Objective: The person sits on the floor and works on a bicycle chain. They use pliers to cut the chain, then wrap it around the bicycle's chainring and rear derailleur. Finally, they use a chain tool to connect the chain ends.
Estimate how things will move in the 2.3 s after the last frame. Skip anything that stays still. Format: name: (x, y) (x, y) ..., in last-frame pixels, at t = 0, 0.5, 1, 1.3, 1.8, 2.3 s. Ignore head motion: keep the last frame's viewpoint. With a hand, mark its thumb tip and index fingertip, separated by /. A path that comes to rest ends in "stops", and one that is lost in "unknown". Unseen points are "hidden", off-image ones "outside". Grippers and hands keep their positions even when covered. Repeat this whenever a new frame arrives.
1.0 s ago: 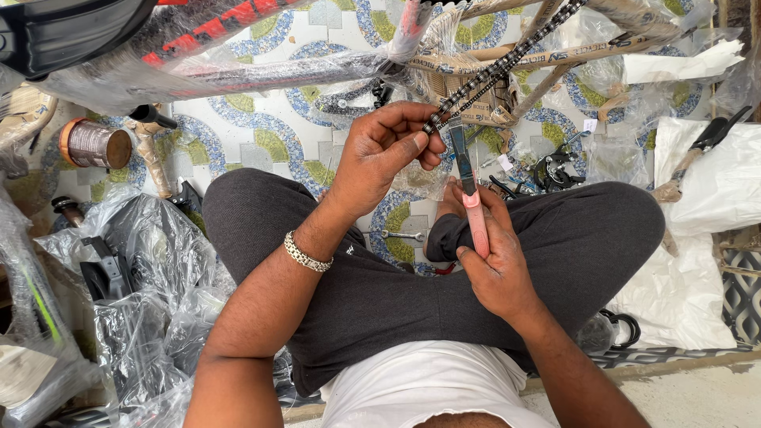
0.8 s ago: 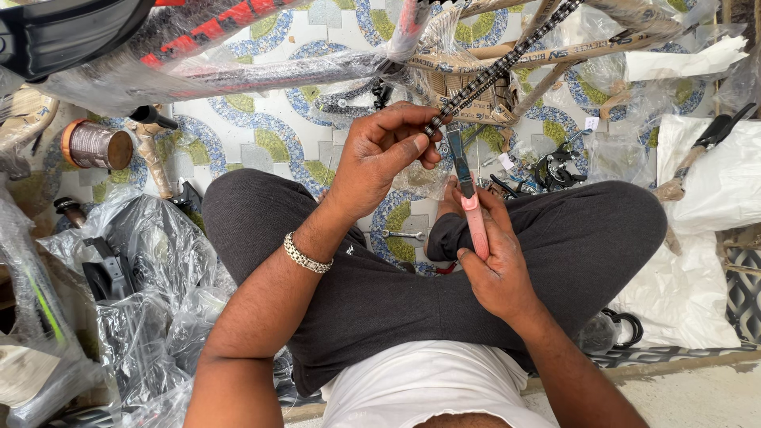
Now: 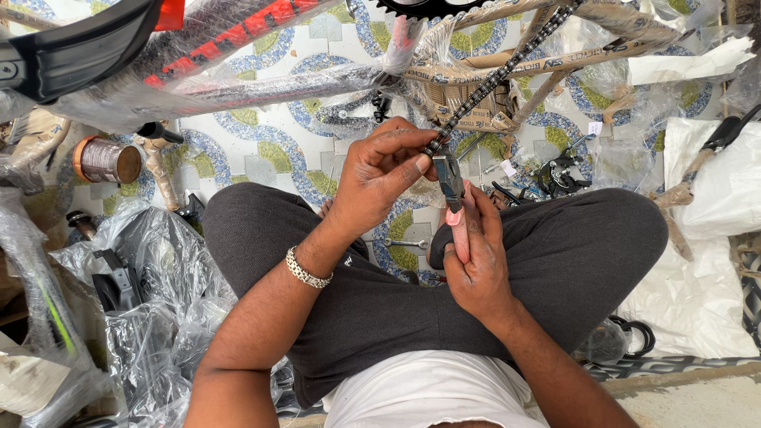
bicycle chain: (497, 76) (501, 80) (497, 89) stops
left hand: (425, 162)/(436, 138) (425, 175)/(433, 151) (422, 181)/(429, 160) stops
right hand: (456, 246)/(458, 196) (457, 242)/(457, 199) (459, 232)/(463, 200) (459, 232)/(460, 204) (461, 230)/(460, 211) (466, 229)/(464, 212)

